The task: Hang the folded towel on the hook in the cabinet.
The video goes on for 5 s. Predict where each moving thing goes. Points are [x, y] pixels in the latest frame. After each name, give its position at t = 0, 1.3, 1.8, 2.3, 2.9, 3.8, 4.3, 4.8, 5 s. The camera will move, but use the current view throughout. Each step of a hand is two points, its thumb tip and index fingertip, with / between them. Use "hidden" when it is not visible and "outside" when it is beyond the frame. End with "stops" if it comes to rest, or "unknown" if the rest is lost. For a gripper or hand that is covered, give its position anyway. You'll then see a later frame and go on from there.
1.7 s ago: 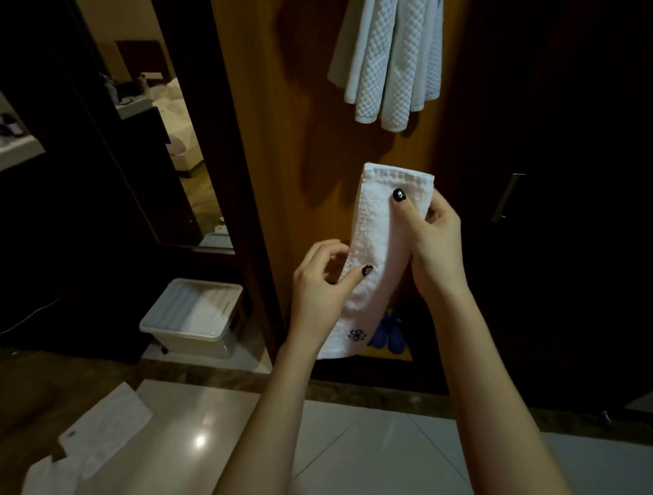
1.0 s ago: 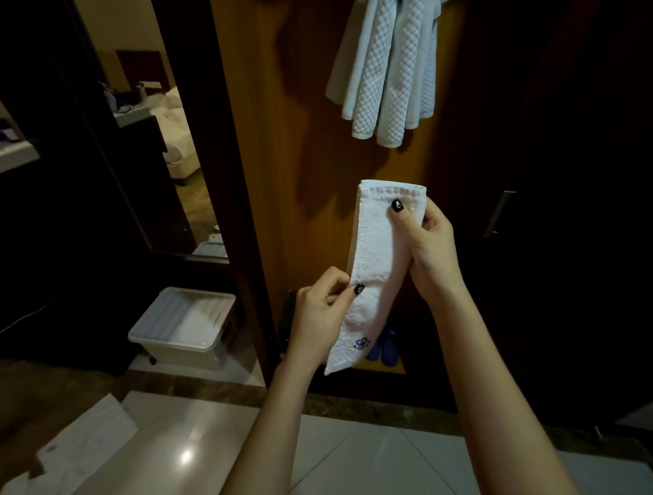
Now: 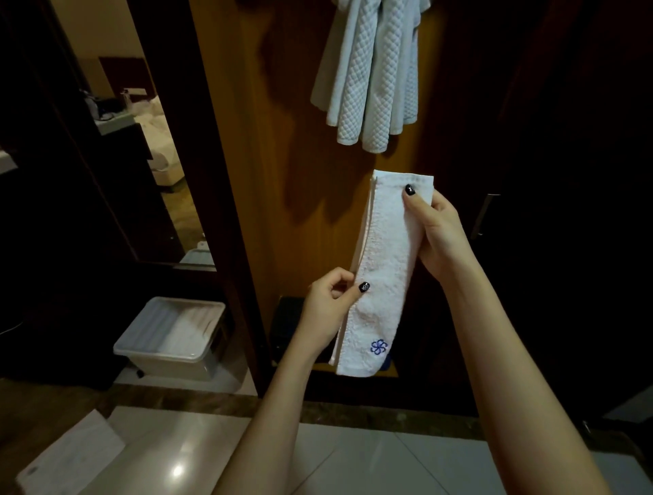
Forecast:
white towel with blue flower: [385, 270] [404, 265] [410, 265] [390, 231] [392, 90] outside outside outside outside
left hand: [367, 283]/[362, 288] [368, 326]/[354, 315] [350, 314]/[350, 313] [321, 249]/[321, 235] [329, 93]/[329, 95] outside outside outside outside
right hand: [401, 189]/[394, 188] [440, 199]/[437, 199] [457, 203]/[455, 203] [455, 189]/[464, 187] [466, 60]/[478, 44] outside outside outside outside

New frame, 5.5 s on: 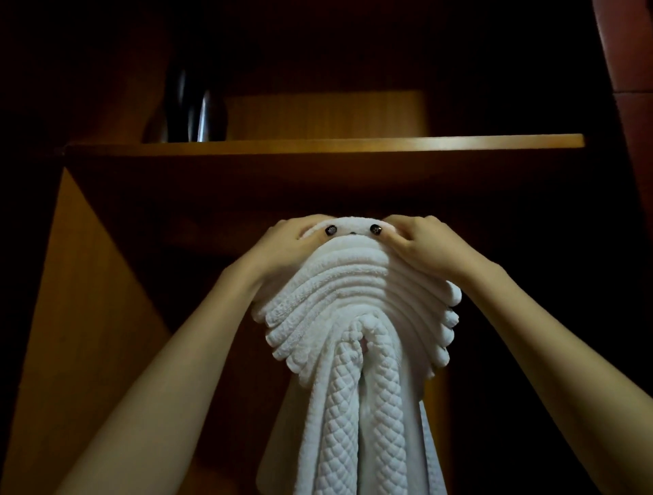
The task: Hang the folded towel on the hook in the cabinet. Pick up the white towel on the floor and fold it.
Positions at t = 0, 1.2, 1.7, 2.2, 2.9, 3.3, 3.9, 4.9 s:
left hand: [337, 223]/[346, 223] [299, 297]/[299, 257] outside unknown
right hand: [376, 224]/[374, 237] [401, 315]/[416, 275] outside unknown

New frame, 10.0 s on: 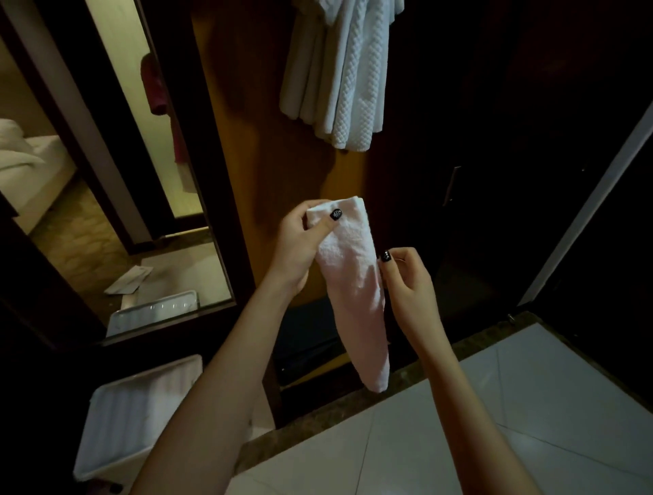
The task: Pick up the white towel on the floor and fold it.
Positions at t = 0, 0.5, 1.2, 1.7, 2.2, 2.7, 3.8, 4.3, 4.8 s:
white towel with red flower: [356, 291] [361, 247] [389, 167] [401, 157] [395, 154] [382, 154] [401, 50] outside outside
left hand: [338, 212]/[337, 205] [343, 141]/[354, 144] [348, 73]/[354, 72] [353, 76]/[352, 76] [363, 80]/[346, 77] [346, 83]/[337, 82] [342, 26]/[332, 1] outside outside
right hand: [382, 255]/[378, 256] [386, 226]/[377, 258] [418, 194]/[427, 208] [440, 179]/[442, 162] [421, 187]/[411, 214] [414, 194]/[414, 206] [459, 45]/[447, 56] outside outside

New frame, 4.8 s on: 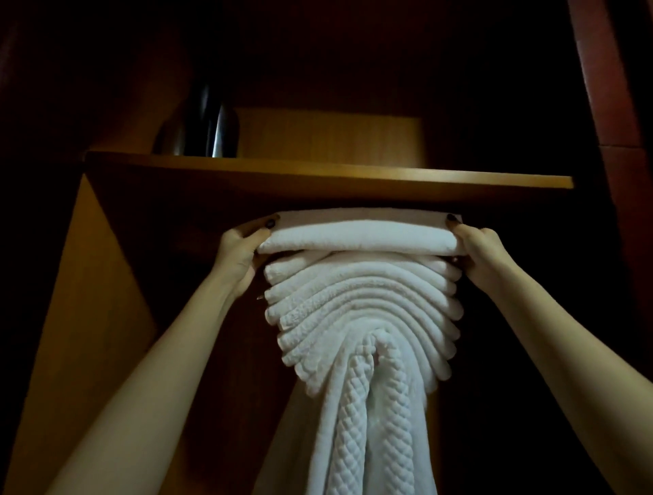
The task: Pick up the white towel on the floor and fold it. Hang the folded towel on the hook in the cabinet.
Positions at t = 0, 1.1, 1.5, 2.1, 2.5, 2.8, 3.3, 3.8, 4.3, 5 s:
white towel with red flower: [362, 231] [375, 227] [382, 207] [363, 229] [364, 229] [357, 233] [368, 240] [375, 233] [363, 243] hidden
left hand: [273, 231]/[278, 222] [295, 218]/[300, 206] [289, 205]/[297, 193] [291, 240]/[293, 252] [287, 238]/[291, 246] [326, 236]/[323, 238] [340, 248]/[343, 240] [337, 261]/[336, 226] outside/[140, 489] unknown
right hand: [444, 220]/[441, 231] [461, 236]/[460, 224] [480, 217]/[463, 202] [428, 250]/[425, 272] [425, 227]/[426, 251] [373, 244]/[373, 237] [400, 243]/[383, 248] [404, 268]/[408, 235] outside/[267, 484] unknown

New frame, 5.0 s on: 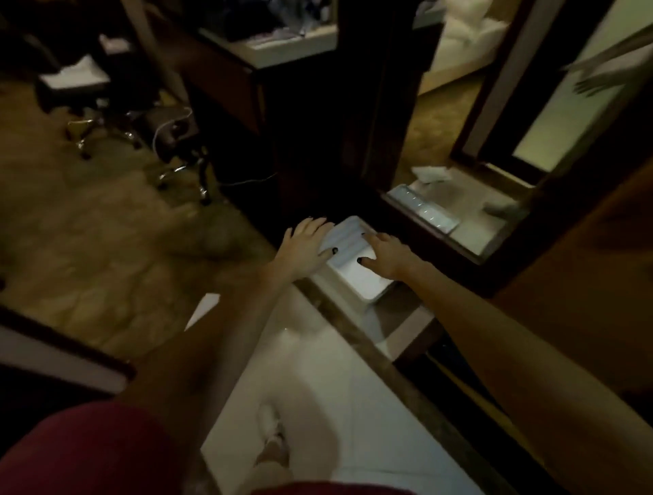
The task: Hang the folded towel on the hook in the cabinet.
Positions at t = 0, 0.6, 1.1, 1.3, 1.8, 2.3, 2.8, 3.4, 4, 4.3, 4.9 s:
small white towel: [203, 309] [203, 309] [203, 309] [203, 309] [208, 321] [196, 314] [182, 275] [242, 296] outside outside outside
left hand: [334, 246]/[331, 221] [176, 279]/[168, 270] [182, 295]/[177, 295] [191, 313]/[185, 314] [206, 338]/[197, 338] [182, 322]/[181, 322] [156, 277]/[155, 275] [229, 299]/[212, 283] [406, 430]/[392, 455] [510, 466]/outside [557, 478]/[606, 470]
right hand: [358, 258]/[367, 231] [210, 268]/[219, 255] [205, 278]/[207, 272] [210, 294]/[210, 288] [213, 300]/[214, 298] [208, 301]/[209, 301] [208, 262]/[215, 265] [278, 297]/[272, 287] outside outside [569, 447]/[567, 464]

